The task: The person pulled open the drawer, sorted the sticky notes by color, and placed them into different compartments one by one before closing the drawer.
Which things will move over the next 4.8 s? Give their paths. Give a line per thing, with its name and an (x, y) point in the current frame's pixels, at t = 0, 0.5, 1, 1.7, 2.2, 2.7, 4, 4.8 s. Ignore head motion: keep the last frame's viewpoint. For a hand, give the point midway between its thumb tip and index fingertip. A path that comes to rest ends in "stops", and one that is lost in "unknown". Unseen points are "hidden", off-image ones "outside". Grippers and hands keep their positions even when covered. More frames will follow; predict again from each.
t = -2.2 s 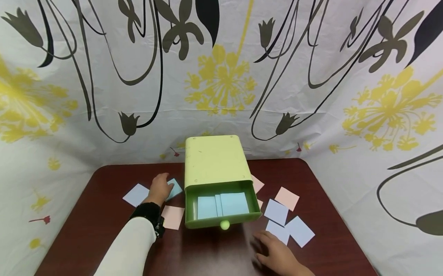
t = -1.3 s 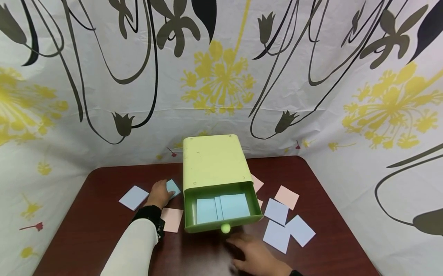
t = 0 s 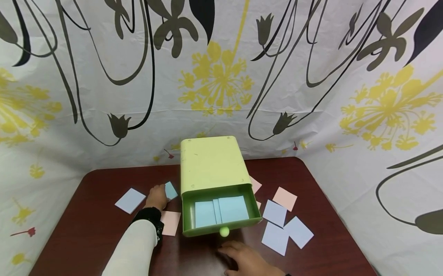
teal sticky note pad: (169, 192) (169, 192) (169, 194) (168, 194) (163, 194) (161, 185) (204, 201) (210, 211)
left hand: (168, 195) (166, 193) (166, 198) (165, 194) (162, 192) (156, 184) (200, 199) (214, 208)
right hand: (223, 262) (226, 261) (226, 260) (228, 260) (231, 259) (238, 257) (251, 254) (252, 255)

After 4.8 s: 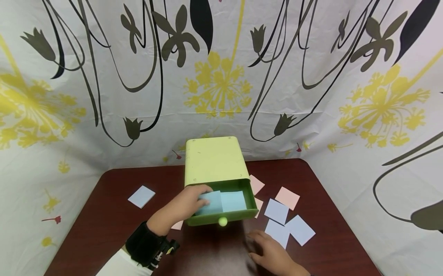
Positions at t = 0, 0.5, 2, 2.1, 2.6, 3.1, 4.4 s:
left hand: (213, 199) (216, 196) (191, 189) (186, 185) (172, 164) (176, 150) (189, 143)
right hand: (250, 246) (250, 246) (242, 240) (241, 240) (231, 243) (223, 240) (217, 225)

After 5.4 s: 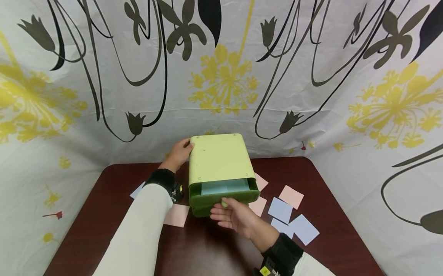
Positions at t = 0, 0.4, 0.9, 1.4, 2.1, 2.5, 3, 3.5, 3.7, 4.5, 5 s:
right hand: (220, 204) (219, 196) (219, 191) (218, 191) (221, 207) (222, 204) (221, 204) (221, 205) (221, 205) (221, 209) (222, 214)

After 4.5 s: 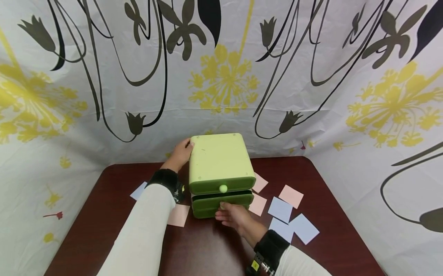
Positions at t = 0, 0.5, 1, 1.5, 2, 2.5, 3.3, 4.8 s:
green drawer with round knob: (223, 202) (223, 204) (224, 208) (224, 211) stops
left hand: (194, 140) (194, 140) (193, 140) (193, 140) (193, 140) (194, 140) (184, 147) (213, 225)
right hand: (222, 208) (222, 214) (223, 222) (224, 229) (226, 235) (227, 238) (237, 243) (303, 219)

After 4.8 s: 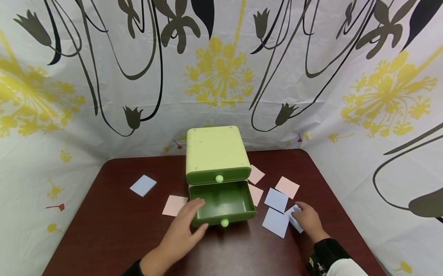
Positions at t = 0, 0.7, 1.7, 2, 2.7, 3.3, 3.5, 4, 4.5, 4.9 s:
lavender-blue sticky note pad: (299, 218) (299, 218) (302, 222) (303, 222) (305, 210) (265, 199) (256, 198) (238, 200) (224, 203) (222, 204)
left hand: (208, 215) (245, 235) (250, 234) (248, 234) (230, 226) (207, 224) (202, 225) (192, 225) stops
right hand: (298, 210) (301, 216) (303, 222) (307, 221) (312, 206) (274, 194) (267, 194) (247, 193) (234, 196) (231, 195)

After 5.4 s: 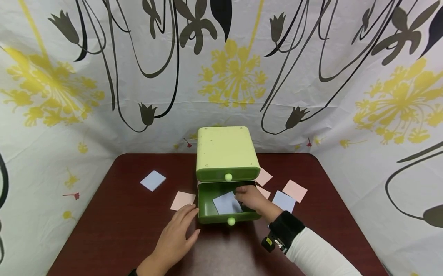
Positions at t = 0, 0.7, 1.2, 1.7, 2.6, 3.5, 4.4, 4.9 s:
lavender-blue sticky note pad: (282, 225) (282, 225) (282, 225) (282, 225) (282, 224) (280, 227) (282, 230) (281, 203)
left hand: (201, 221) (220, 222) (241, 229) (246, 233) (242, 234) (239, 233) (235, 233) (227, 231)
right hand: (238, 194) (262, 189) (288, 196) (289, 213) (285, 223) (283, 226) (288, 226) (289, 201)

